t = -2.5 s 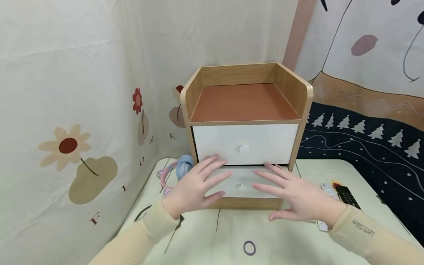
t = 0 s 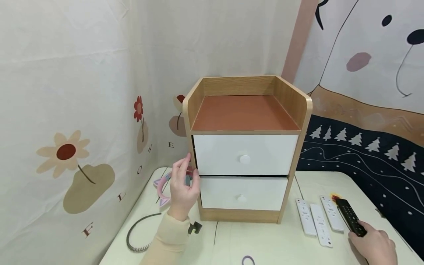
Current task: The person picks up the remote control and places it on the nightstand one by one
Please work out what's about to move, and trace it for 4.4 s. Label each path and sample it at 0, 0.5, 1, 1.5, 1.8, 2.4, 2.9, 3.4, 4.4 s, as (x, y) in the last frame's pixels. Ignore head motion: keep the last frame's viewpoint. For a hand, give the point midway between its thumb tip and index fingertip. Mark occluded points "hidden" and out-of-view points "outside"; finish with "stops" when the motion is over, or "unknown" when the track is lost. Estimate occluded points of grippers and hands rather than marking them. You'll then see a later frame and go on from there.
black remote control: (351, 217) (353, 214) (341, 191) (330, 164) (315, 157) (265, 140) (247, 125) (240, 121) (222, 113)
right hand: (354, 233) (352, 225) (341, 201) (327, 185) (312, 182) (268, 159) (249, 138) (239, 129) (219, 120)

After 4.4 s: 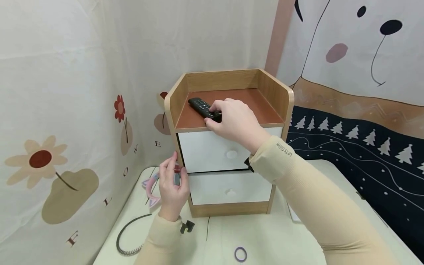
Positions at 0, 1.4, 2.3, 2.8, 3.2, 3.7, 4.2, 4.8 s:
black remote control: (205, 110) (198, 104) stops
right hand: (203, 117) (191, 108) (196, 110) (217, 131) (259, 160) (296, 176) (312, 188) (319, 203)

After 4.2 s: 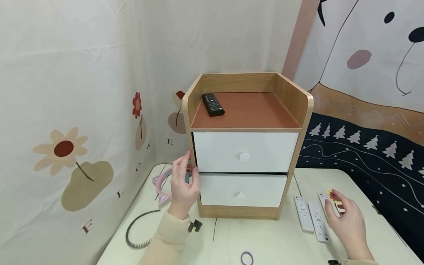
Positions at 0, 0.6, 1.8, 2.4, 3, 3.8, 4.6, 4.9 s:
white remote control: (329, 208) (329, 208) (329, 209) (329, 206) (322, 184) (299, 161) (263, 127) (257, 120)
right hand: (326, 197) (332, 212) (328, 220) (328, 215) (323, 201) (303, 185) (267, 148) (260, 139)

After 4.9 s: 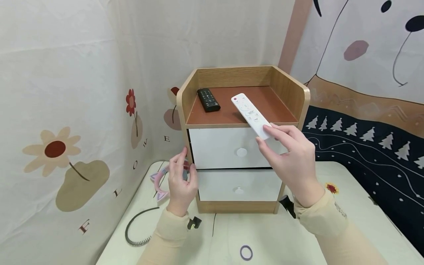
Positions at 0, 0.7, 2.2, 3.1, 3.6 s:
white remote control: (252, 116) (244, 110) (234, 102) (226, 98) (225, 97)
right hand: (256, 134) (245, 121) (233, 109) (226, 104) (224, 102)

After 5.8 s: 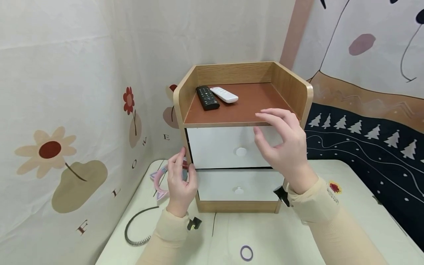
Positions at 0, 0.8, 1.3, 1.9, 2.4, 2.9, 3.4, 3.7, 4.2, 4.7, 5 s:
white remote control: hidden hidden (318, 216) (318, 216) (318, 216) (317, 211) (317, 211) (317, 211) (317, 211) (318, 210) (319, 207)
right hand: (251, 122) (292, 155) (310, 177) (314, 191) (310, 199) (306, 208) (307, 206) (312, 210) (311, 214) (312, 212) (314, 208)

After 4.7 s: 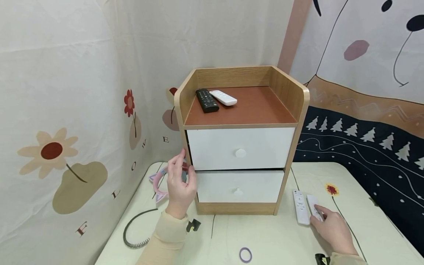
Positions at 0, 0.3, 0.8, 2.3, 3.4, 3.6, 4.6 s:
white remote control: (316, 211) (316, 207) (312, 196) (281, 138) (261, 118) (257, 115) (240, 102)
right hand: (310, 213) (312, 209) (307, 199) (277, 145) (257, 120) (254, 118) (236, 105)

